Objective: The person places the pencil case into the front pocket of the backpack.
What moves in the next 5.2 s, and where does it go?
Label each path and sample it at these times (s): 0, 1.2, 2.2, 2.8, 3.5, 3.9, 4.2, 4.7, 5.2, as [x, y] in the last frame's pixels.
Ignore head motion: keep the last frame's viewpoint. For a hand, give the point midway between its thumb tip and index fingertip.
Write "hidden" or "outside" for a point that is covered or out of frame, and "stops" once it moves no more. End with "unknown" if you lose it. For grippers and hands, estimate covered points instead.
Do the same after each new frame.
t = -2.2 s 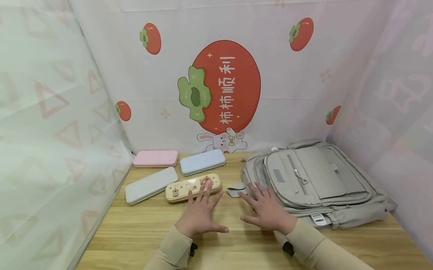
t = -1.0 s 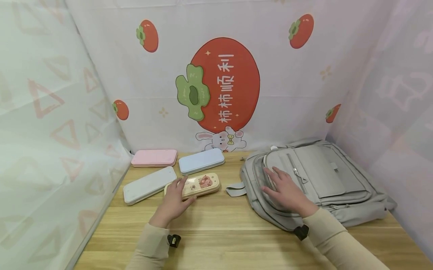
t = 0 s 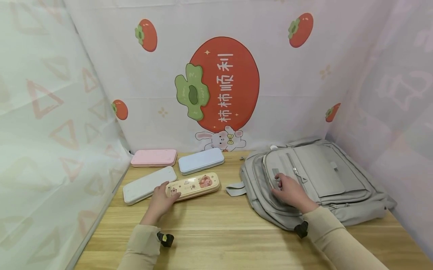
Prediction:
yellow cartoon pencil case: [192, 186] [193, 188] [194, 187] [193, 186] [197, 180] [204, 178] [212, 177] [223, 178] [233, 180]
gray backpack: [313, 183] [306, 189] stops
left hand: [172, 188] [170, 195] [170, 192] [167, 189] [171, 186] [179, 183] [187, 182] [199, 181] [208, 181]
right hand: [274, 185] [272, 196] [271, 192] [277, 186] [289, 181] [291, 180] [293, 180] [294, 180] [297, 178]

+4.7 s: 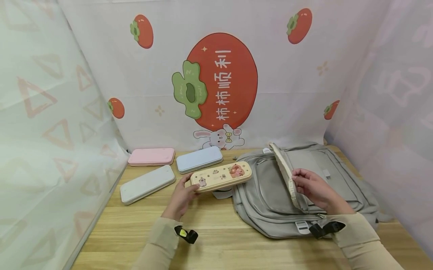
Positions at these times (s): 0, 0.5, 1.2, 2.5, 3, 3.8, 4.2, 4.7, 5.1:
yellow cartoon pencil case: [221, 177] [231, 179] [247, 183] [264, 187] [271, 186] [276, 186] [280, 185] [282, 186] [284, 187]
left hand: [197, 180] [207, 180] [222, 183] [239, 185] [247, 184] [258, 182] [267, 182] [274, 183] [277, 186]
right hand: [293, 178] [296, 176] [299, 174] [310, 171] [311, 171] [310, 173] [308, 173] [309, 173] [312, 172]

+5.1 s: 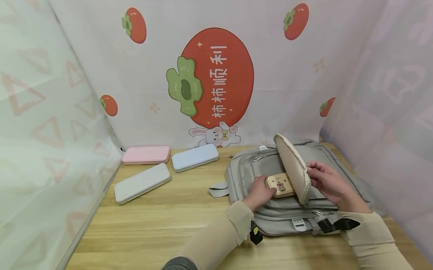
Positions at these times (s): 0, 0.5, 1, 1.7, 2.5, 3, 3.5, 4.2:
left hand: [274, 184] [270, 185] [234, 181] [197, 177] [165, 171] [140, 174] [122, 179] [114, 186]

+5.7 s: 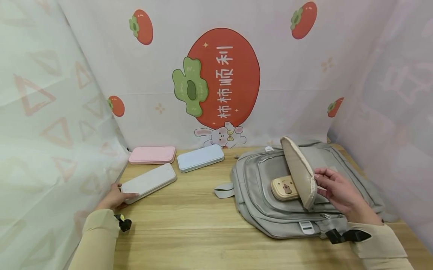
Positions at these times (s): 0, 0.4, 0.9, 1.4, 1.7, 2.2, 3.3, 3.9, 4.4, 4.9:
white pencil case: [149, 183] [150, 185] [146, 182] [141, 179] [142, 175] [152, 166] [188, 165] [207, 164] [216, 162] [222, 162]
left hand: [127, 190] [129, 192] [122, 189] [117, 188] [118, 183] [126, 175] [162, 168] [181, 165] [190, 163] [196, 162]
right hand: [316, 175] [316, 176] [317, 176] [319, 176] [320, 176] [321, 176] [325, 176] [328, 175] stops

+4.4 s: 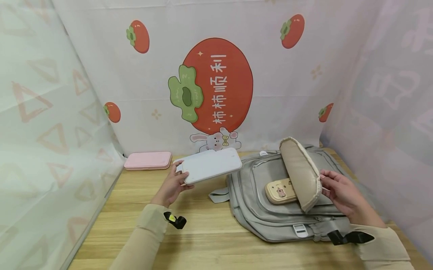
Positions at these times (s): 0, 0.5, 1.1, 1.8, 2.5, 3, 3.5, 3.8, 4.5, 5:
white pencil case: [211, 166] [217, 166] [228, 169] [242, 172] [245, 175] [248, 174] [263, 172] [267, 171] [272, 171] [273, 172]
left hand: [185, 167] [192, 167] [204, 167] [218, 169] [224, 171] [228, 172] [243, 171] [249, 171] [259, 171] [261, 171]

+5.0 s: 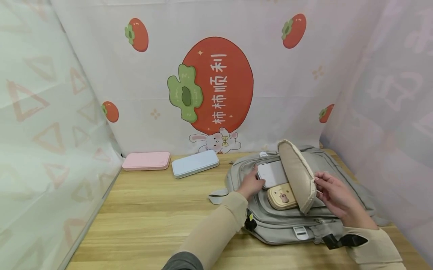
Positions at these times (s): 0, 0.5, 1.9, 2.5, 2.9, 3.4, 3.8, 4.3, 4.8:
left hand: [261, 173] [258, 172] [203, 167] [182, 163] [174, 163] [174, 165] [178, 163] [178, 167] [179, 168]

